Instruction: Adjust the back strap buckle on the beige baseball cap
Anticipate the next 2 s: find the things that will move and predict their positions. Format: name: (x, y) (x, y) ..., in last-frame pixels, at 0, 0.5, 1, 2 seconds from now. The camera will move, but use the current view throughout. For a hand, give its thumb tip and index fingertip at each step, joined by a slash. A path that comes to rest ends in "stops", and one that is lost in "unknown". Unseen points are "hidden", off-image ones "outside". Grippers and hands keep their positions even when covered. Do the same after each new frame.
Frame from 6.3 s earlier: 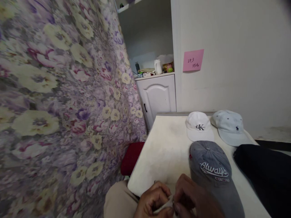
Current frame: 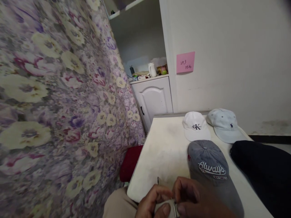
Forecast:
beige baseball cap: (169, 211) (170, 209) outside outside
right hand: (177, 217)/(179, 204) (173, 212)/(176, 201) (176, 213)/(175, 197) (175, 204)/(175, 197)

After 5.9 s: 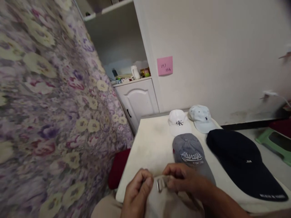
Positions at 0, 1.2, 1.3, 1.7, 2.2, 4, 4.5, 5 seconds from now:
beige baseball cap: (169, 205) outside outside outside (167, 217) (166, 189) (173, 188) (169, 180)
right hand: (166, 193)/(163, 184) (157, 171)/(165, 180) (157, 173)/(166, 182) (155, 177)/(163, 185) (173, 173)/(174, 178) unknown

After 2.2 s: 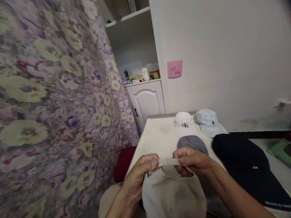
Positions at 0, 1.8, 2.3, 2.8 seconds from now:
beige baseball cap: (174, 195) (171, 179) (177, 180) (174, 172)
left hand: (159, 161)/(155, 170) (147, 162)/(158, 161) (151, 163)/(157, 162) (150, 156)/(157, 155)

